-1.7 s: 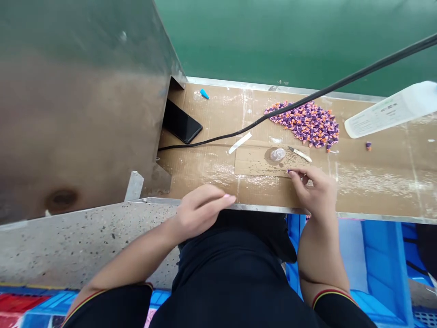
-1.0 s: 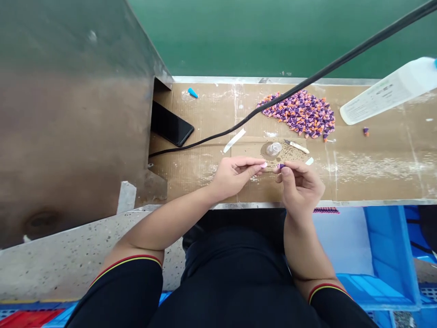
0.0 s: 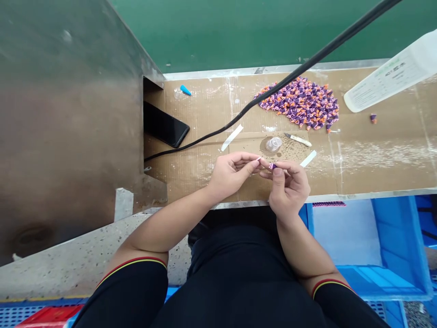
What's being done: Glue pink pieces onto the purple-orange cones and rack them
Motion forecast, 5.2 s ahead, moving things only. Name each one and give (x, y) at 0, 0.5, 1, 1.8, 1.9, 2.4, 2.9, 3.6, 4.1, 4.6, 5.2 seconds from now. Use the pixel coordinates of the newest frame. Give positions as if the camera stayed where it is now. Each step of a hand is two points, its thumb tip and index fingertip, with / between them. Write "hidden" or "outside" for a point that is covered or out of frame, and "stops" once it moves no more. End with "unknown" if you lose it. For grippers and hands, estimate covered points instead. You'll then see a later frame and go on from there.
purple-orange cone: (272, 167) (270, 166) (265, 165) (264, 165) (265, 165) (269, 163) (269, 165) (272, 165) (286, 176) (292, 181) (357, 203)
small pink piece: (259, 160) (256, 160) (261, 160) (262, 163) (263, 163) (267, 161) (267, 164) (270, 163) (281, 172) (289, 179) hidden
left hand: (266, 163)/(262, 162) (268, 162)/(263, 165) (265, 161)/(261, 160) (260, 166)/(265, 166) (260, 167)/(265, 166) (264, 171)/(270, 164) (259, 173)/(272, 166) (261, 176)/(274, 164) (261, 172)/(270, 157) (256, 164)/(263, 154) (258, 158)/(261, 154)
right hand: (276, 169)/(273, 166) (274, 169)/(270, 165) (264, 168)/(263, 165) (263, 167)/(262, 166) (263, 167)/(262, 167) (265, 167)/(266, 166) (269, 169)/(267, 167) (271, 169)/(269, 166) (293, 181)/(281, 181) (295, 182)/(292, 178) (358, 204)/(352, 203)

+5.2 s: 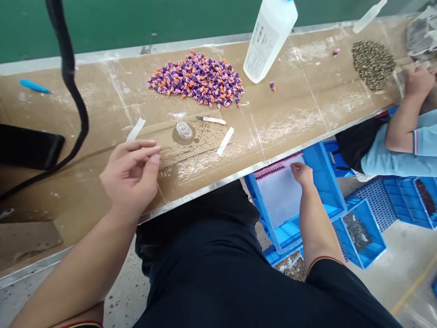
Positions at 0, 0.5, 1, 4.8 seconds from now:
right hand: (292, 166)/(288, 167) (287, 167)/(285, 167) (283, 165)/(284, 172) (189, 131)/(195, 129)

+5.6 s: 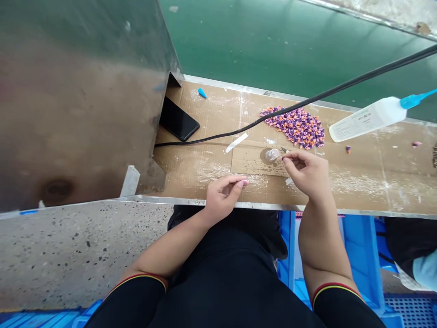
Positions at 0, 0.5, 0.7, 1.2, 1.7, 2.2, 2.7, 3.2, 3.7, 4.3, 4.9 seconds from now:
purple-orange cone: (283, 158) (279, 173) (279, 174) (264, 177) (260, 176) (261, 174) (259, 176) (258, 174) (258, 176) (262, 175) (331, 197)
small pink piece: (246, 182) (248, 180) (247, 176) (253, 172) (255, 173) (257, 173) (254, 172) (255, 172) (257, 174) (260, 173) (328, 194)
left hand: (243, 182)/(248, 180) (248, 181)/(250, 180) (251, 176)/(248, 177) (258, 171)/(253, 171) (257, 173)/(254, 170) (258, 173)/(257, 173) (255, 169)/(253, 171) (257, 171)/(255, 171) (256, 175)/(259, 175) (257, 179)/(264, 174) (258, 180)/(267, 177)
right hand: (284, 160)/(280, 161) (279, 173)/(276, 174) (279, 175)/(276, 174) (269, 174)/(261, 175) (261, 177)/(256, 174) (264, 176)/(258, 172) (259, 178)/(256, 173) (257, 176)/(253, 173) (258, 178)/(254, 175) (260, 177)/(258, 173) (330, 197)/(324, 196)

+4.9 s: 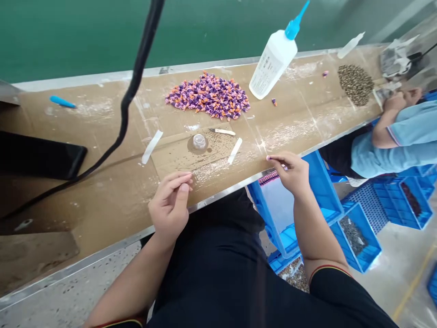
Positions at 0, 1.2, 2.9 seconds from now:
purple-orange cone: (270, 159) (290, 171) (285, 173)
left hand: (186, 183)/(192, 177) (198, 179)/(202, 177) (194, 181)/(200, 179)
right hand: (270, 159)/(266, 160) (289, 171)/(288, 171) (282, 173)/(284, 174)

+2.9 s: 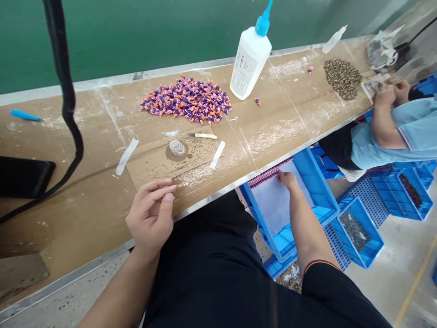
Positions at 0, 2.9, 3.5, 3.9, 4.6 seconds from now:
purple-orange cone: hidden (173, 150) (184, 133) (150, 138) (130, 161)
small pink piece: hidden hidden (80, 297) (113, 177) (112, 166)
right hand: (275, 173)/(277, 174) (177, 151)/(175, 154) (187, 135)/(184, 135) (155, 139)/(148, 141) (137, 158)/(122, 161)

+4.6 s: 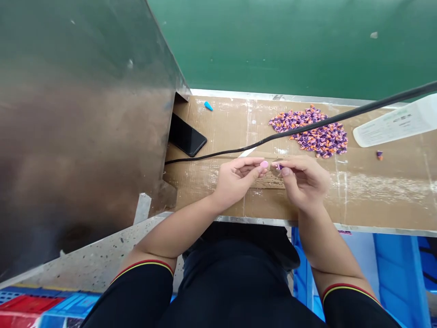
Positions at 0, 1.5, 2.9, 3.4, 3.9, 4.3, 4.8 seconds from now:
purple-orange cone: (279, 168) (267, 167) (266, 165) (267, 164) (268, 163) (283, 170) (318, 190)
small pink piece: (264, 165) (264, 165) (264, 165) (265, 163) (266, 163) (279, 170) (315, 188)
right hand: (282, 167)/(277, 167) (267, 168)/(265, 171) (268, 168)/(263, 169) (268, 165)/(264, 167) (270, 165)/(266, 167) (283, 173)/(277, 171) (291, 204)/(277, 202)

